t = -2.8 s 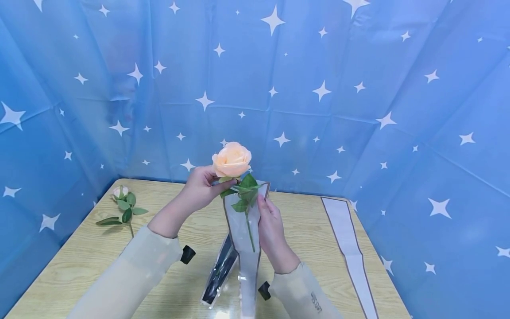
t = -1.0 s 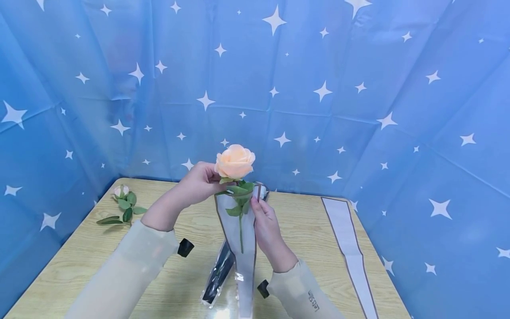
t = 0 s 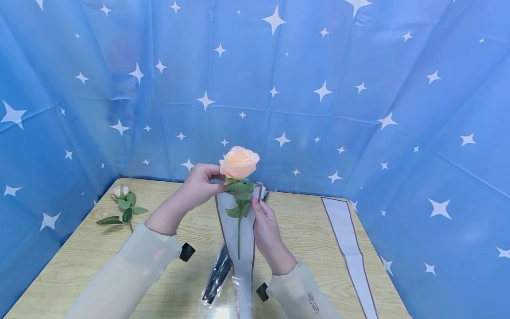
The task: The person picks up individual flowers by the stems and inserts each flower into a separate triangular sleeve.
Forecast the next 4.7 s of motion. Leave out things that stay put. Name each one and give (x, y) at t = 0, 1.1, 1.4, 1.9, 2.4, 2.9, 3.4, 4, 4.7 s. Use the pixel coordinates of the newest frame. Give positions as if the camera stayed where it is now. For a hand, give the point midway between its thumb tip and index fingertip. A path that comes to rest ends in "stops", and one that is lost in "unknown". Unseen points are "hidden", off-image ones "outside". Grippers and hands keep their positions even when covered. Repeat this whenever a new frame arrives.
open peach rose: (240, 187) (240, 194) (239, 193) (241, 196) (241, 204) (242, 210) (241, 213) (241, 215) (239, 217)
left hand: (237, 182) (238, 183) (232, 169) (239, 170) (248, 179) (253, 186) (255, 192) (257, 199) (256, 197)

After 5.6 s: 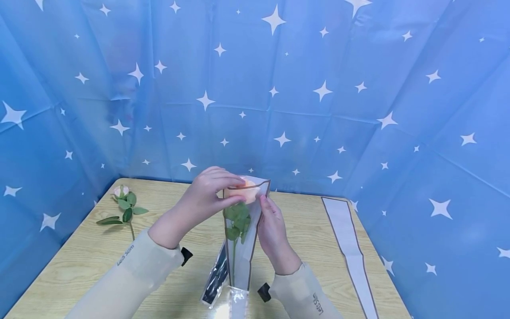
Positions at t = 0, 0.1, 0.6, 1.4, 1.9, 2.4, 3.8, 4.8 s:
open peach rose: (239, 215) (239, 214) (243, 211) (242, 208) (237, 206) (239, 200) (262, 189) (272, 190)
white triangular flower sleeve: (241, 239) (241, 239) (244, 237) (235, 234) (225, 229) (232, 222) (259, 216) (259, 219)
left hand: (251, 193) (251, 193) (240, 179) (236, 191) (231, 185) (228, 179) (250, 245) (243, 251)
right hand: (262, 192) (262, 192) (268, 190) (270, 188) (270, 191) (273, 184) (290, 169) (305, 169)

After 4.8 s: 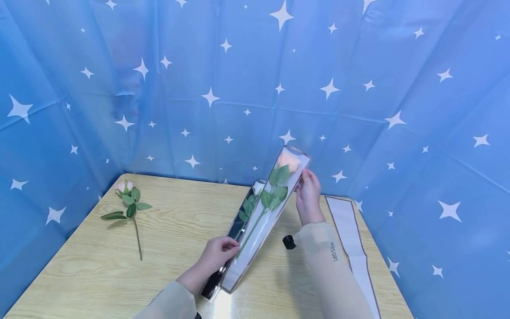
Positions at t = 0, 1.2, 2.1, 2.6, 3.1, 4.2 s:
open peach rose: (276, 189) (270, 216) (271, 215) (267, 214) stops
white triangular flower sleeve: (262, 217) (255, 238) stops
left hand: (246, 249) (239, 255) (240, 254) (241, 260) (230, 248) (139, 225)
right hand: (310, 168) (302, 205) (287, 215) (282, 217) (293, 217) (367, 248)

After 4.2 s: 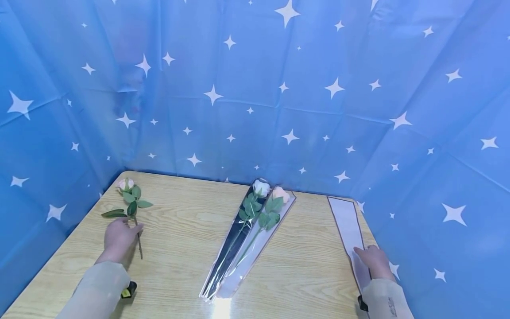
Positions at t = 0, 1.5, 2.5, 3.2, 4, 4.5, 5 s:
pale pink rose: (131, 203) (138, 191) (150, 173) (182, 166) (188, 168) stops
white triangular flower sleeve: (355, 247) (358, 246) (331, 214) (280, 219) (264, 234) stops
left hand: (140, 224) (150, 221) (167, 205) (198, 205) (203, 207) stops
right hand: (369, 249) (374, 239) (342, 212) (296, 205) (284, 199) (290, 196) (282, 197)

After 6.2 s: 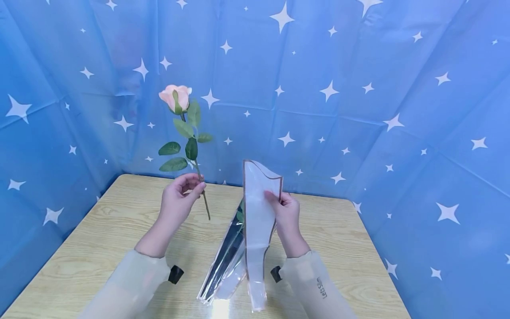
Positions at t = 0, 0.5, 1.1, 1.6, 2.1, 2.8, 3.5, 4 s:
pale pink rose: (188, 137) (176, 102) (170, 95) (185, 98) (211, 108) (217, 119) (227, 127) (230, 129)
white triangular flower sleeve: (258, 229) (258, 232) (255, 235) (253, 235) (252, 236) (251, 236) (249, 236) (246, 235)
left hand: (209, 181) (217, 155) (223, 150) (232, 154) (244, 166) (249, 170) (252, 175) (251, 171)
right hand: (272, 193) (267, 195) (261, 198) (258, 199) (258, 199) (257, 199) (253, 200) (253, 201)

